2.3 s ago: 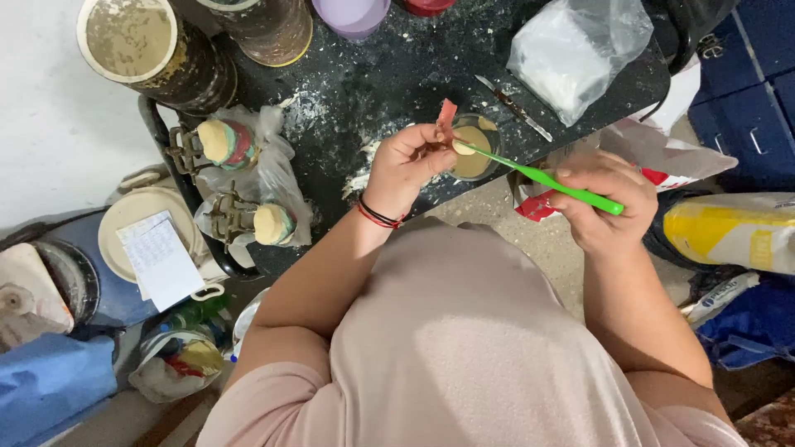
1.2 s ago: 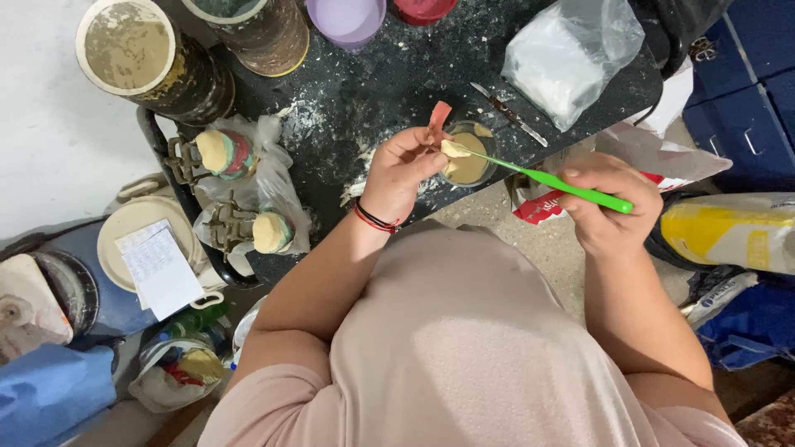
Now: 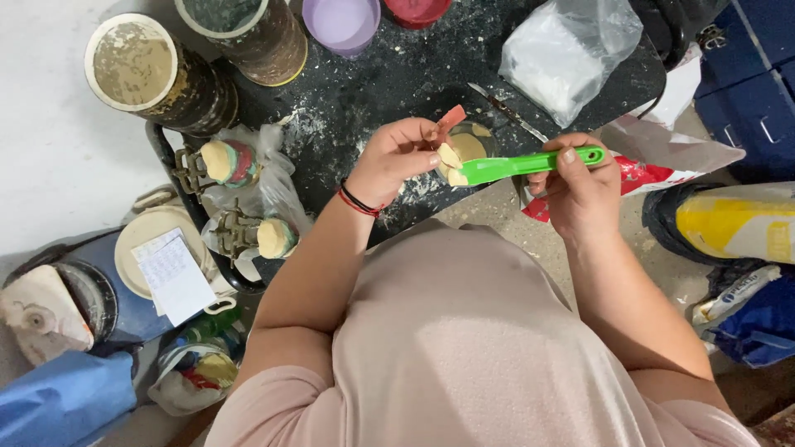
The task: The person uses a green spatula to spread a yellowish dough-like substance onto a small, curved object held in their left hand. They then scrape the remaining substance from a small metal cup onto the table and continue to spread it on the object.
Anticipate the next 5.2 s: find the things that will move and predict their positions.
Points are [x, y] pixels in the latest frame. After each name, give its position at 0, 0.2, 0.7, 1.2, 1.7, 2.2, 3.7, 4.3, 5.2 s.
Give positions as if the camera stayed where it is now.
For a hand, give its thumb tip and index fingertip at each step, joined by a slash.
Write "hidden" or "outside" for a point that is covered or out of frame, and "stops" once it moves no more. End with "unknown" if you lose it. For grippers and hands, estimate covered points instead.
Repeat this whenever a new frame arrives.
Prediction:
green plastic spatula: [528, 164] [532, 164] [544, 162] [553, 159] [542, 151] [555, 138] [557, 138] [561, 159] [570, 165]
small curved dental impression: [445, 138] [445, 138] [449, 142] [439, 129] [440, 126] [432, 126] [450, 168] [454, 170] [461, 171]
left hand: [444, 159]/[446, 144] [440, 160]/[445, 144] [444, 167]/[448, 150] [437, 153]/[442, 145] [447, 151]/[438, 137] [442, 147]/[435, 132] [444, 187]/[453, 176] [444, 188]/[459, 176] [449, 188]/[465, 177]
right hand: [562, 152]/[549, 147] [567, 152]/[553, 147] [590, 164]/[575, 150] [597, 168]/[593, 153] [585, 149]/[576, 138] [608, 139]/[594, 128] [592, 153]/[597, 129] [577, 183]/[588, 150] [589, 188]/[603, 160]

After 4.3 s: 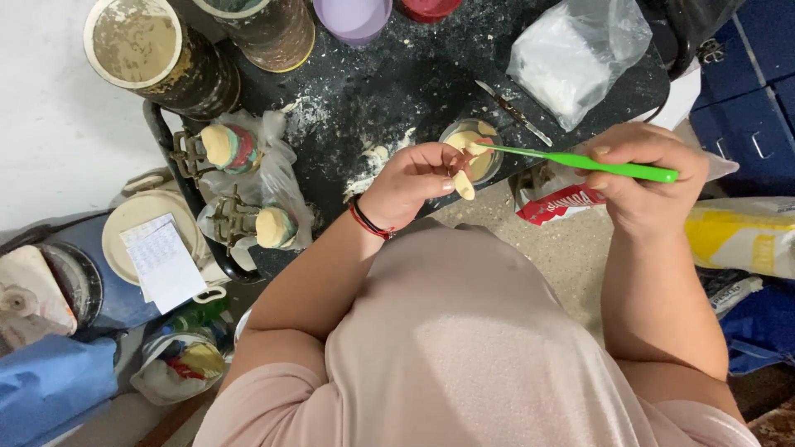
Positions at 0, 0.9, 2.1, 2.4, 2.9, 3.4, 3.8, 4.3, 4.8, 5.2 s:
green plastic spatula: [571, 160] [580, 167] [586, 160] [591, 160] [605, 159] [596, 157] [594, 160] [588, 140] [501, 162] [497, 173]
small curved dental impression: [462, 166] [470, 168] [471, 165] [466, 163] [467, 162] [470, 167] [473, 169] [452, 146] [420, 135] [426, 137]
left hand: [452, 184]/[467, 173] [456, 185]/[473, 175] [457, 184]/[476, 175] [454, 181]/[469, 169] [451, 182]/[468, 174] [453, 186]/[471, 177] [457, 187]/[474, 181] [448, 169]/[450, 155] [424, 158]/[424, 146] [427, 159]/[426, 149]
right hand: [586, 184]/[599, 153] [598, 191]/[613, 163] [603, 185]/[617, 155] [613, 186]/[625, 157] [632, 182]/[642, 154] [623, 184]/[637, 153] [623, 187]/[635, 159] [634, 144]/[635, 135] [512, 162]/[516, 154] [509, 174]/[510, 165]

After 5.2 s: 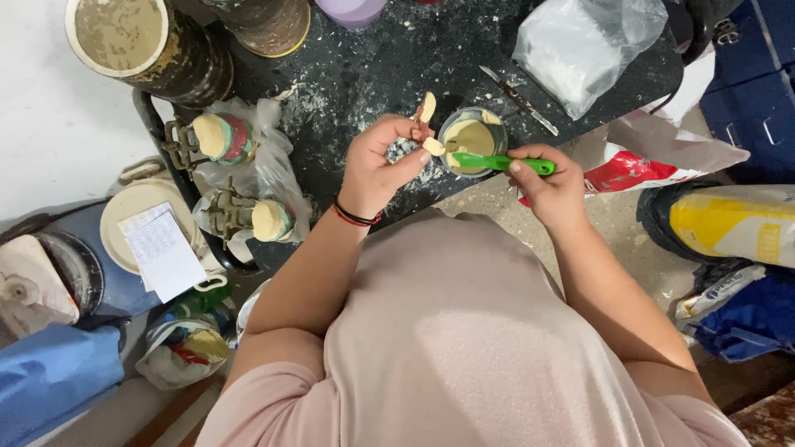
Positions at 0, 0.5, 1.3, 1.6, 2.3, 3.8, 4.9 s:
green plastic spatula: [499, 163] [503, 161] [557, 156] [546, 170] [541, 173] [557, 178] [495, 149]
small curved dental impression: [425, 127] [430, 130] [450, 130] [449, 126] [451, 129] [461, 135] [439, 129]
left hand: [426, 150]/[425, 139] [431, 153]/[430, 142] [453, 155]/[446, 144] [454, 154]/[450, 139] [454, 155]/[451, 142] [459, 162]/[460, 151] [444, 156]/[440, 143]
right hand: [512, 163]/[513, 154] [515, 163]/[521, 153] [592, 167]/[605, 152] [569, 175]/[580, 169] [563, 186]/[579, 181] [590, 201]/[610, 178] [505, 153]/[509, 142]

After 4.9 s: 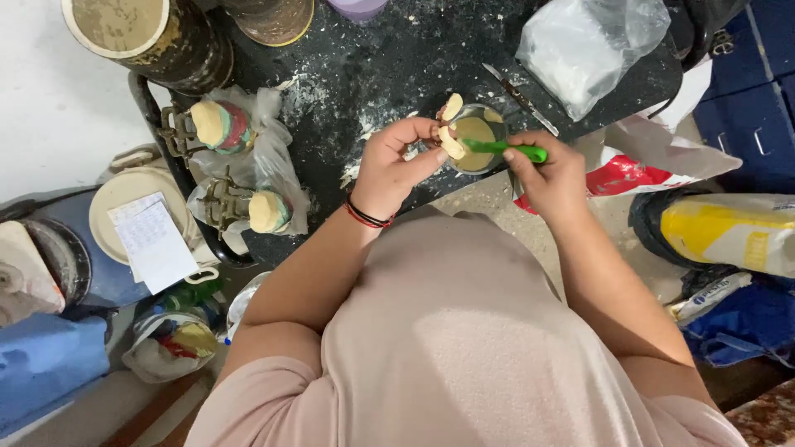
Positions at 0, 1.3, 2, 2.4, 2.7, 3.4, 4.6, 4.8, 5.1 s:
green plastic spatula: [499, 148] [542, 177] [531, 184] [532, 186] [537, 187] [557, 176] [555, 174] [555, 174] [563, 172]
small curved dental impression: [446, 124] [465, 125] [467, 131] [468, 134] [469, 135] [469, 142] stops
left hand: [450, 152]/[446, 138] [463, 156]/[463, 140] [465, 157]/[468, 147] [466, 160]/[466, 147] [465, 162]/[466, 148] [468, 168]/[465, 160] [469, 163]/[473, 151] [472, 163]/[475, 152] [473, 164]/[476, 159]
right hand: [509, 152]/[513, 141] [548, 201]/[576, 195] [533, 207]/[551, 206] [536, 208]/[552, 203] [541, 207]/[558, 201] [572, 197]/[590, 181] [572, 206]/[589, 187] [567, 205]/[588, 183] [579, 201]/[597, 177]

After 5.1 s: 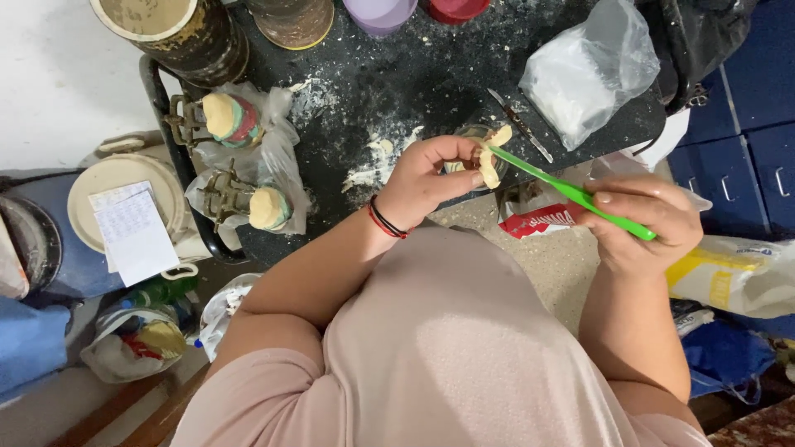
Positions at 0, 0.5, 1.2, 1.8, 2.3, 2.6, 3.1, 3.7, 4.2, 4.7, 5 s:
green plastic spatula: [568, 190] [576, 189] [577, 168] [552, 168] [545, 169] [515, 175] [507, 168] [504, 152] [403, 210] [294, 220] [282, 210]
small curved dental impression: [487, 153] [486, 155] [412, 107] [437, 87] [431, 87] stops
small translucent mixing cup: [476, 151] [476, 151] [476, 151] [476, 151] [476, 151] [476, 151] [476, 151] [463, 175] [387, 207] [249, 259] [242, 248]
left hand: [484, 176]/[487, 171] [482, 177]/[486, 167] [408, 121]/[413, 116] [431, 98]/[435, 93] [417, 94]/[422, 85] [414, 96]/[419, 87] [439, 131]/[437, 131] [431, 175]/[442, 156] [364, 204]/[375, 170] [232, 263]/[240, 208] [214, 234]/[226, 201]
right hand: [581, 218]/[599, 197] [587, 216]/[606, 193] [597, 181]/[602, 176] [572, 179]/[577, 174] [564, 174]/[568, 165] [523, 179]/[530, 172] [512, 162]/[517, 147] [511, 148]/[503, 129] [440, 195]/[426, 197] [360, 218]/[297, 202] [339, 226]/[277, 196]

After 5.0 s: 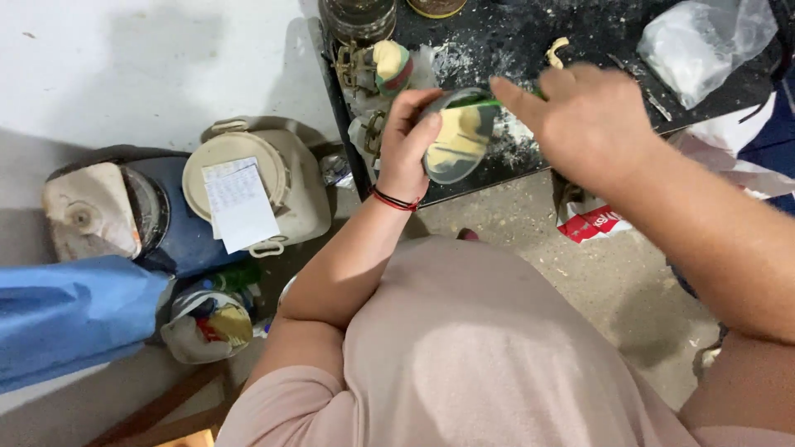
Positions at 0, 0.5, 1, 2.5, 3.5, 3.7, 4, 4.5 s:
green plastic spatula: [494, 102] [481, 112] [501, 73] [508, 108] [495, 90] [501, 95] [528, 90] [548, 98]
small translucent mixing cup: [457, 135] [466, 116] [475, 105] [442, 100] [434, 137] [436, 134] [442, 110] [466, 98]
left hand: [439, 119]/[439, 99] [440, 96]/[450, 69] [464, 91]/[460, 66] [403, 100]/[415, 84] [400, 132]/[404, 119] [392, 129]/[404, 116] [403, 102]/[409, 89] [439, 81]/[443, 60]
right hand: [547, 116]/[500, 84] [520, 117]/[501, 109] [531, 56]/[524, 50] [524, 112]/[517, 130] [533, 100]/[520, 92] [525, 96]/[512, 93] [539, 113]/[530, 87] [569, 92]/[554, 88]

